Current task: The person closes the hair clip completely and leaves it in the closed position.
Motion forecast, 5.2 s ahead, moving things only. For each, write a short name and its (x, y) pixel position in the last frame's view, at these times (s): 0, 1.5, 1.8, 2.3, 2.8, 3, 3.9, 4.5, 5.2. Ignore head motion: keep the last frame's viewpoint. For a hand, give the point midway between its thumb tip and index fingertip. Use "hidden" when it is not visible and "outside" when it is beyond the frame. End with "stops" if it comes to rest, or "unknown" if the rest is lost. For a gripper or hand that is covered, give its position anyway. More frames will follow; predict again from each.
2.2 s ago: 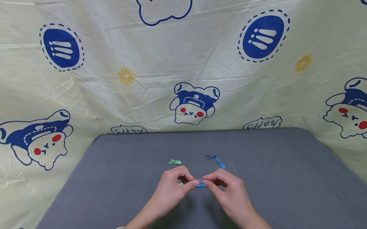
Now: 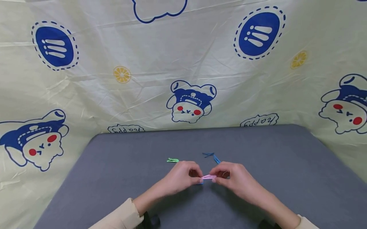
pink hair clip: (209, 177) (215, 180) stops
blue hair clip: (217, 160) (217, 160) (217, 160) (217, 160) (217, 160) (217, 161) (215, 165) (214, 162) (209, 159)
left hand: (209, 178) (215, 181) (216, 181) (211, 168) (211, 162) (212, 162) (211, 162) (207, 161) (202, 158)
right hand: (217, 177) (222, 179) (223, 177) (225, 165) (225, 162) (224, 161) (224, 164) (222, 161) (218, 159)

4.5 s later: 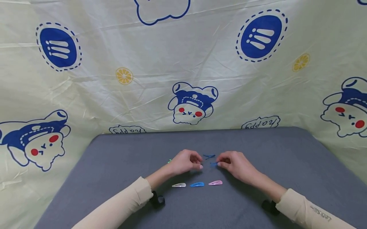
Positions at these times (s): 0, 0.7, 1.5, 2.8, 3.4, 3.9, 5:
blue hair clip: (215, 163) (211, 161) (204, 162) (199, 178) stops
left hand: (209, 163) (203, 160) (197, 165) (202, 181) stops
right hand: (223, 163) (219, 160) (214, 161) (209, 178) (206, 179) (208, 177) (209, 177)

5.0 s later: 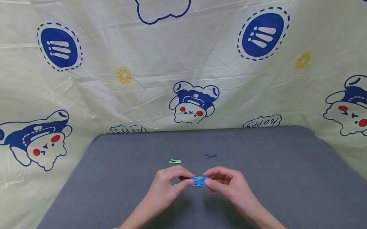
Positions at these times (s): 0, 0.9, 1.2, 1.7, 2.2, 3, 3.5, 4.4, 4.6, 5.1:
blue hair clip: (199, 179) (196, 183) (191, 189) (185, 194) (181, 195) stops
left hand: (202, 179) (197, 184) (192, 191) (186, 196) (182, 196) (181, 196) (177, 186) (172, 164) (171, 161) (172, 160)
right hand: (210, 177) (204, 184) (199, 190) (194, 195) (191, 196) (191, 195) (191, 191) (189, 163) (187, 161) (184, 160)

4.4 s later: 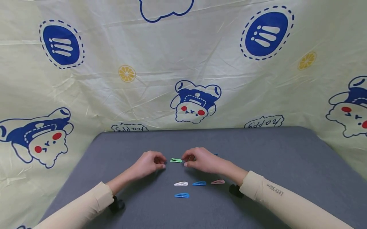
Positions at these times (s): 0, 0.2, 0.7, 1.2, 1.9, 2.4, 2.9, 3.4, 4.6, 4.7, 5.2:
green hair clip: (176, 160) (176, 160) (176, 160) (175, 162) (177, 160) (181, 155) (188, 152) (194, 152) (204, 169) (205, 171) (203, 176)
left hand: (172, 163) (172, 161) (173, 159) (173, 160) (174, 159) (175, 158) (180, 156) (186, 154) (195, 169) (195, 170) (203, 177)
right hand: (190, 162) (188, 160) (184, 159) (185, 161) (187, 159) (190, 155) (197, 152) (204, 152) (212, 170) (213, 171) (212, 176)

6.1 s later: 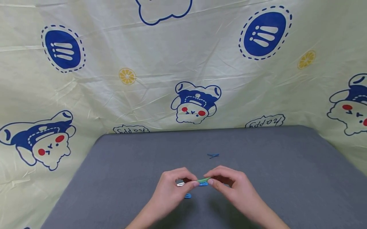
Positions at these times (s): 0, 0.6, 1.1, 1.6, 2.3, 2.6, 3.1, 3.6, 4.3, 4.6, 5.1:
green hair clip: (203, 181) (201, 183) (201, 180) (201, 178) (201, 179) (201, 180) (202, 183) (203, 187) (202, 190) stops
left hand: (206, 181) (204, 184) (205, 182) (204, 179) (203, 179) (202, 180) (202, 183) (203, 189) (203, 191) stops
right hand: (212, 177) (211, 182) (211, 179) (212, 177) (210, 179) (210, 180) (211, 183) (212, 188) (212, 191) stops

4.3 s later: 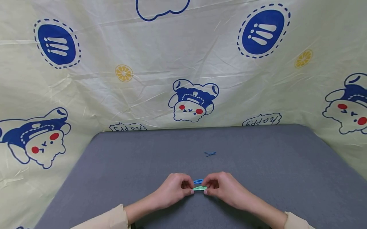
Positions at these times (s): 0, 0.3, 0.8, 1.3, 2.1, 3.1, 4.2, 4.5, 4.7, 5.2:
left hand: (200, 189) (201, 191) (201, 192) (200, 192) (197, 166) (202, 153) (205, 152) (205, 152) (204, 152) (201, 150)
right hand: (209, 189) (209, 189) (210, 191) (209, 191) (215, 172) (221, 153) (218, 153) (219, 152) stops

